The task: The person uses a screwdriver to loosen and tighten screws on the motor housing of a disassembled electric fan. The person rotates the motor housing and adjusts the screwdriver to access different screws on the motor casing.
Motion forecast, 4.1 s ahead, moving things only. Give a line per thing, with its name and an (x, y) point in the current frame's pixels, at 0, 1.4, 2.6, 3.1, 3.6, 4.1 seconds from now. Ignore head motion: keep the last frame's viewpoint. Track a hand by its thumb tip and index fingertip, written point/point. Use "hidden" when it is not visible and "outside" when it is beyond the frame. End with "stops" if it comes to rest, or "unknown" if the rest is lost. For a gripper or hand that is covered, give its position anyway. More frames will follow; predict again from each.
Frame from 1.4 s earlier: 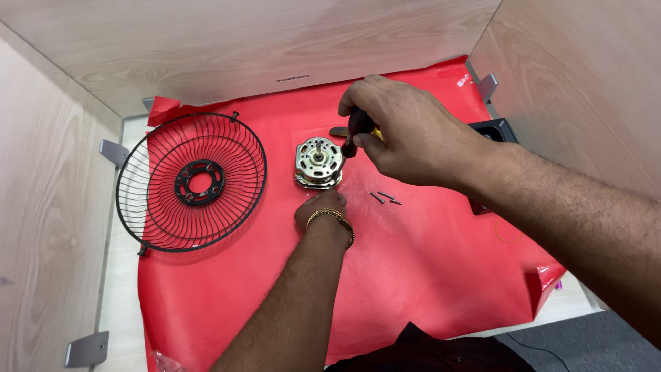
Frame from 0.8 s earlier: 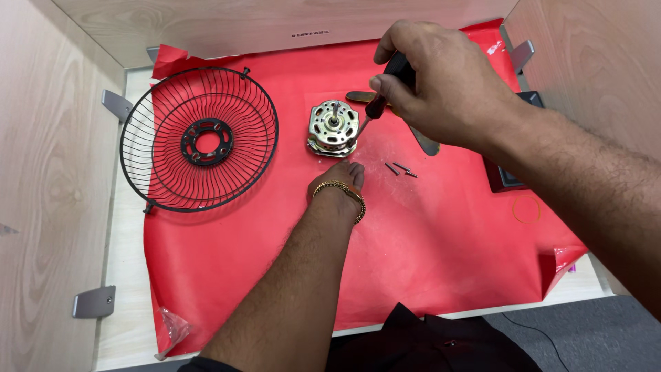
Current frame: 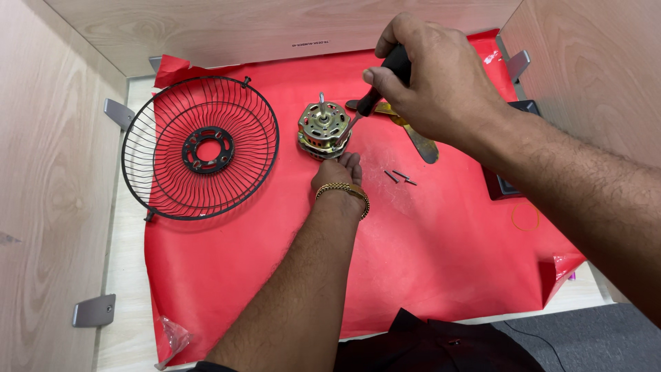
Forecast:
metal fan motor: (324, 128) (322, 132) (337, 146) stops
black-handled screwdriver: (369, 102) (363, 184) stops
left hand: (334, 159)/(343, 154) (308, 154)/(315, 147) (308, 129)/(305, 134) (319, 151)/(313, 153) stops
right hand: (373, 77)/(391, 54) (326, 159)/(330, 103) (355, 157)/(338, 123) stops

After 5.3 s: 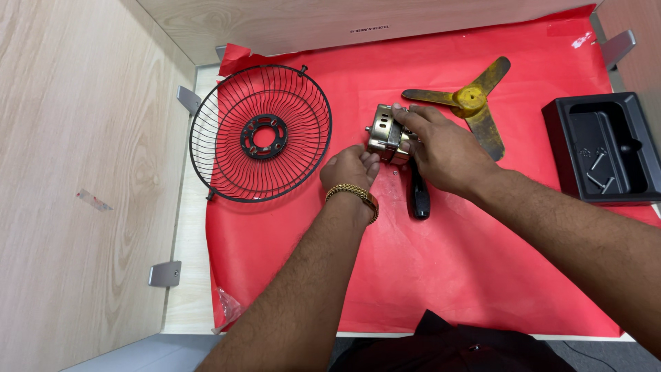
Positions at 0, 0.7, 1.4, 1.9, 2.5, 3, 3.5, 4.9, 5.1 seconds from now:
metal fan motor: (393, 134) (392, 132) (391, 134) (396, 136) (404, 132) stops
left hand: (362, 145)/(364, 146) (397, 171)/(387, 171) (401, 163)/(382, 173) (380, 172)/(370, 178) (388, 140)/(381, 144) stops

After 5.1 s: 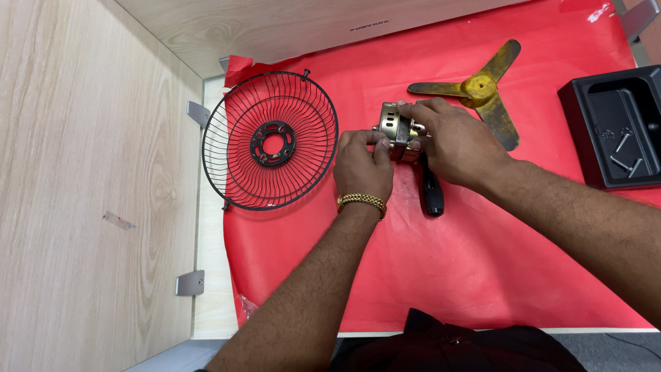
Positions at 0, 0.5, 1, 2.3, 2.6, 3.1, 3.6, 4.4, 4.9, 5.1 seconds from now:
metal fan motor: (401, 132) (401, 132) (402, 132) (400, 132) (401, 132) (401, 130) (408, 127) (405, 106) stops
black-handled screwdriver: (428, 174) (428, 174) (428, 174) (428, 174) (428, 174) (428, 174) (460, 168) (492, 179) stops
left hand: (385, 140)/(378, 142) (385, 134)/(382, 143) (390, 139)/(383, 143) (382, 144)/(383, 137) (393, 158)/(383, 141) (428, 161)/(385, 139) (438, 154)/(390, 137) (414, 135)/(383, 109) stops
right hand: (424, 150)/(405, 108) (425, 150)/(405, 108) (420, 151)/(405, 107) (425, 151)/(404, 108) (421, 147)/(404, 106) (436, 181)/(452, 169) (450, 186)/(475, 177) (456, 197)/(474, 189) (454, 190)/(470, 180) (456, 189)/(470, 177)

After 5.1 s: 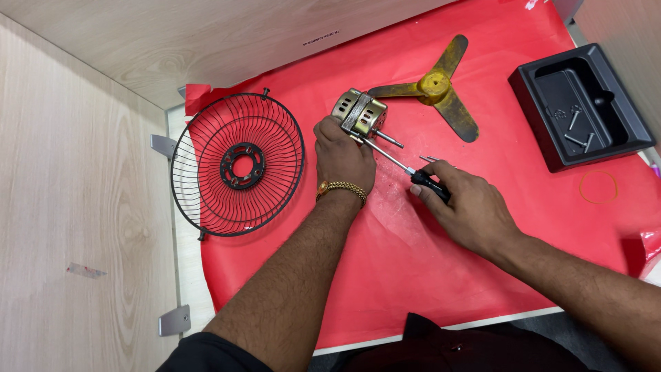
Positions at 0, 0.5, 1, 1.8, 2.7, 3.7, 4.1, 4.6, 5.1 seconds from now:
left hand: (366, 145)/(337, 120) (362, 148)/(337, 122) (368, 142)/(336, 119) (354, 127)/(335, 122) (352, 129)/(335, 124) (351, 128)/(337, 128) (354, 130)/(338, 128) stops
right hand: (415, 189)/(429, 175) (420, 186)/(431, 179) (417, 191)/(435, 176) (417, 188)/(435, 181) (417, 189)/(428, 180) (419, 180)/(421, 187) (419, 184)/(430, 189) (424, 178)/(432, 185) (426, 182)/(435, 188)

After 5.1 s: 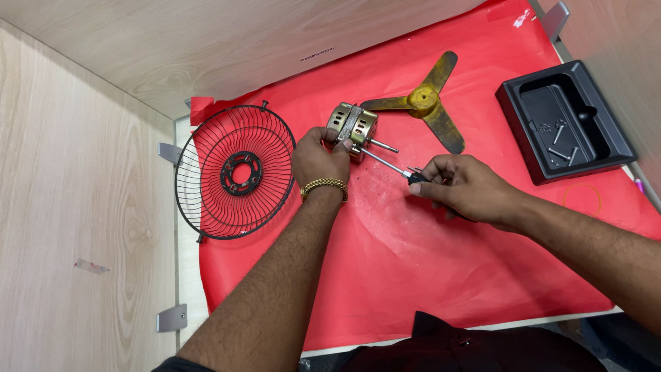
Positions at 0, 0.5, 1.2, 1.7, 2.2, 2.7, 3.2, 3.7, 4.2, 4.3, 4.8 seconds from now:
right hand: (413, 188)/(422, 195) (418, 180)/(420, 191) (416, 187)/(429, 192) (414, 184)/(426, 192) (418, 186)/(431, 191) (417, 187)/(429, 191) (411, 192)/(421, 198) (418, 182)/(421, 191) (421, 173)/(422, 190) (422, 173)/(427, 188) (422, 182)/(431, 185)

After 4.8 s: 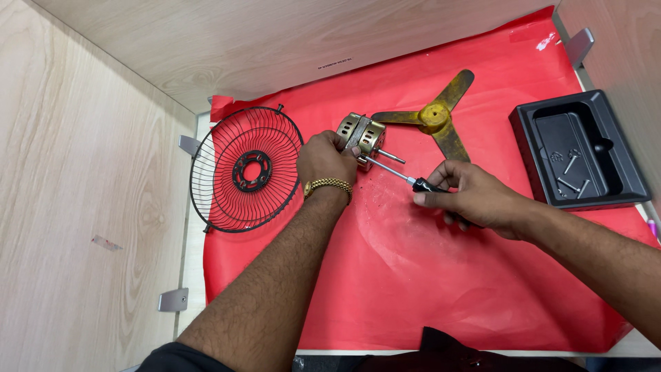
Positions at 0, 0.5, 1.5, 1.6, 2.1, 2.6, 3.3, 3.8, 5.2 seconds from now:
metal fan motor: (360, 139) (361, 140) (363, 141) (363, 141) (365, 142) (365, 141) (363, 141) (363, 139) (343, 152)
black-handled screwdriver: (418, 185) (418, 188) (420, 186) (421, 188) (421, 188) (420, 190) (420, 187) (422, 187) (425, 167)
left hand: (357, 151)/(345, 151) (359, 151)/(345, 150) (359, 152)/(347, 152) (359, 152)/(347, 152) (360, 152)/(348, 152) (361, 154)/(348, 153) (357, 151)/(349, 152) (367, 141)/(337, 137) (338, 176)/(319, 165)
right hand: (421, 194)/(429, 199) (421, 198)/(427, 201) (424, 189)/(423, 202) (425, 187)/(426, 202) (424, 197)/(431, 201) (421, 199)/(426, 205) (425, 184)/(420, 202) (422, 193)/(426, 204) (429, 179)/(427, 177)

